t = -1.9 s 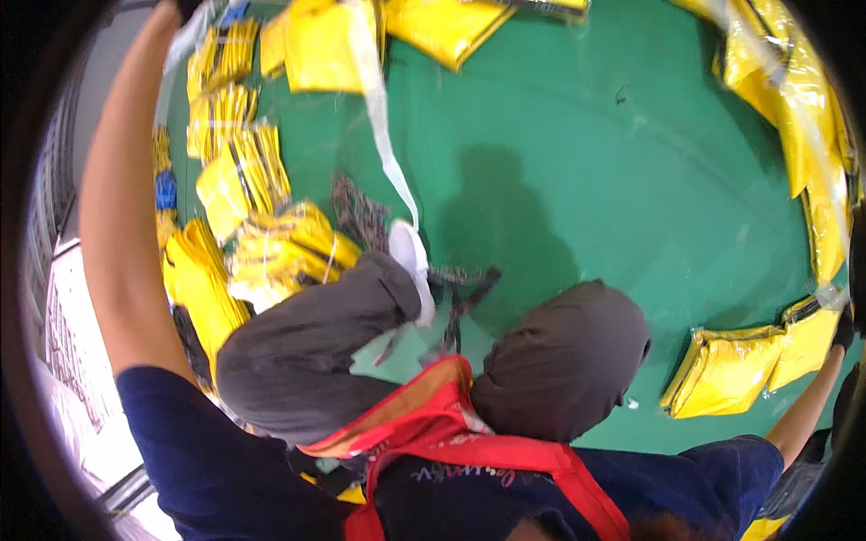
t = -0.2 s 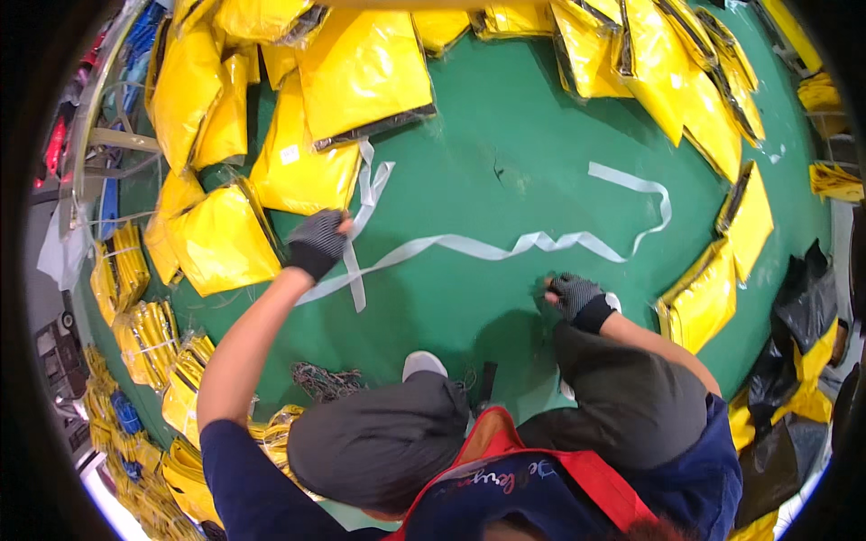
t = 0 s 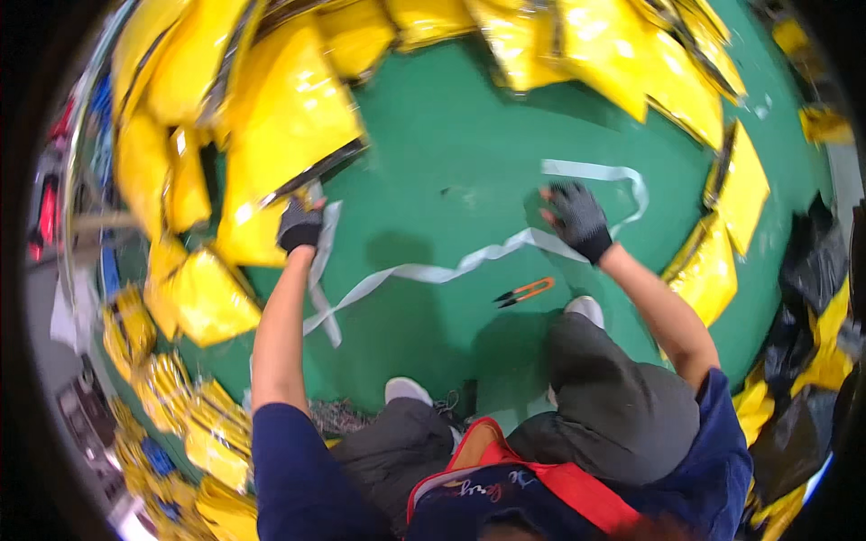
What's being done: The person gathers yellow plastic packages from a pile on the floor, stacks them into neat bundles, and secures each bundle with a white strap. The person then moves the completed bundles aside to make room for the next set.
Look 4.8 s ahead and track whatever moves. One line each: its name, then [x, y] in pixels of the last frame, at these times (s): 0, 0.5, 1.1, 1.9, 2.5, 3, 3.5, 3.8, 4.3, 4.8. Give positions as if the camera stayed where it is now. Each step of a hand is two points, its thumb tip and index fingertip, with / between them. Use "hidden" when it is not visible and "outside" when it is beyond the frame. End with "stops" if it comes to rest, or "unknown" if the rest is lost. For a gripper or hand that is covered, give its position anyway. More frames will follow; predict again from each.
long white strap: [467, 262] [478, 271] [455, 268] [496, 259] [503, 255] [527, 271] [559, 257] [568, 262] [562, 256] [449, 284]
short white strap: [322, 264] [339, 242] [327, 245] [440, 258] [464, 254] [477, 251] [483, 244] [478, 247] [490, 243] [507, 238]
left hand: [315, 198]/[302, 204] [473, 185]/[475, 190] [379, 192]/[374, 195] [494, 202]/[496, 193] [507, 206]/[504, 207] [554, 234]/[552, 227] [541, 233]/[536, 217] [548, 240]/[545, 222] [545, 228]/[540, 210] [551, 234]/[544, 229]
right hand: [545, 219]/[546, 193] [525, 174]/[528, 182] [536, 175]/[534, 188] [550, 226]/[539, 215] [546, 206]/[528, 207] [558, 246]/[568, 261] [561, 212]/[548, 223] [568, 233]/[559, 235] [574, 223]/[562, 206] [554, 215]/[552, 198]

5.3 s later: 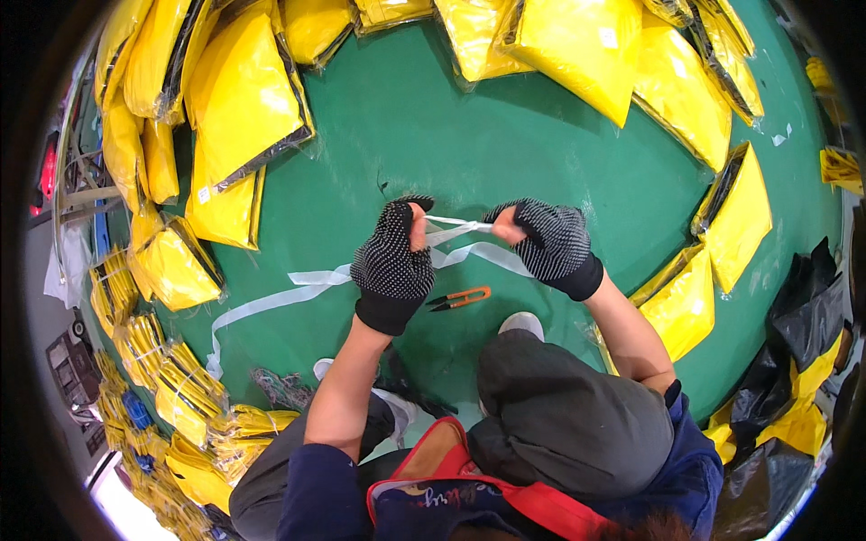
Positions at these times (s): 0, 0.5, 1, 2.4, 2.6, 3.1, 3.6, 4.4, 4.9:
long white strap: [474, 252] [453, 262] [438, 259] [624, 228] stops
short white strap: [440, 237] [345, 278] [385, 188] hidden hidden hidden hidden hidden hidden
yellow plastic package: [670, 306] [670, 306] [670, 306] [661, 325] [671, 355] [406, 223] [292, 282] [396, 180] [480, 229]
left hand: [424, 218]/[422, 216] [425, 251]/[430, 232] [393, 256]/[360, 226] [422, 272]/[410, 241] [440, 243]/[438, 226] [311, 266]/[319, 227] [277, 319]/[256, 299] [317, 269]/[314, 267] [331, 235]/[304, 216]
right hand: [496, 229]/[503, 225] [495, 255]/[505, 258] [561, 214]/[554, 193] [665, 354]/[655, 346] [680, 391]/[688, 381] [514, 320]/[487, 261] [440, 281]/[444, 212] [444, 216]/[455, 187] [526, 290]/[544, 260]

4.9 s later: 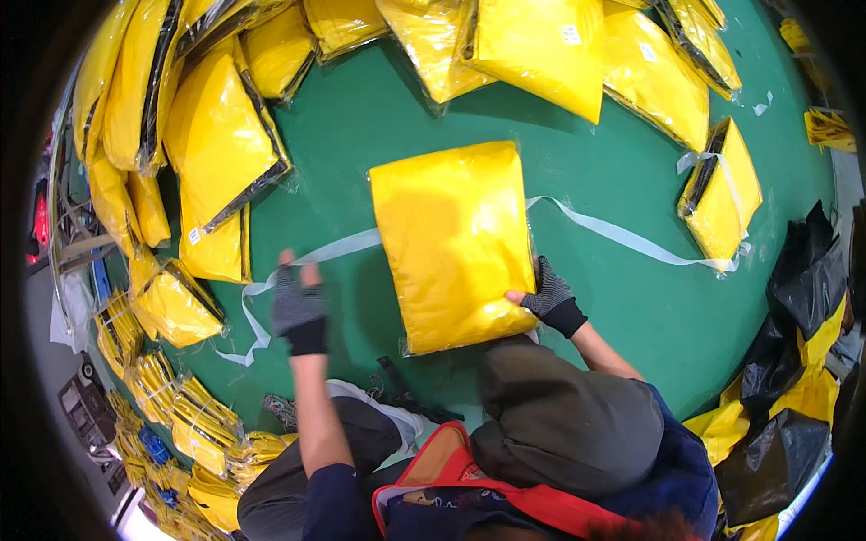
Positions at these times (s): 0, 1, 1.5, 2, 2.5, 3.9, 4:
orange thread snips: hidden hidden [404, 405] [449, 411] [502, 416] [641, 276] [641, 276]
yellow plastic package: [453, 246] [362, 177] stops
yellow plastic package: [539, 47] [468, 239] [450, 273] [452, 269] [442, 258] [507, 227] [499, 227]
left hand: [315, 269]/[287, 254] [411, 214]/[419, 212] [449, 233]/[383, 175] [386, 194]/[404, 206] [389, 194]/[395, 197] [376, 197]/[369, 146] [377, 198]/[373, 151]
right hand: [510, 296]/[526, 264] [553, 300]/[554, 268] [435, 417]/[430, 405] [467, 335]/[469, 324] [518, 422]/[521, 407] [483, 163]/[508, 105] [475, 162]/[497, 110]

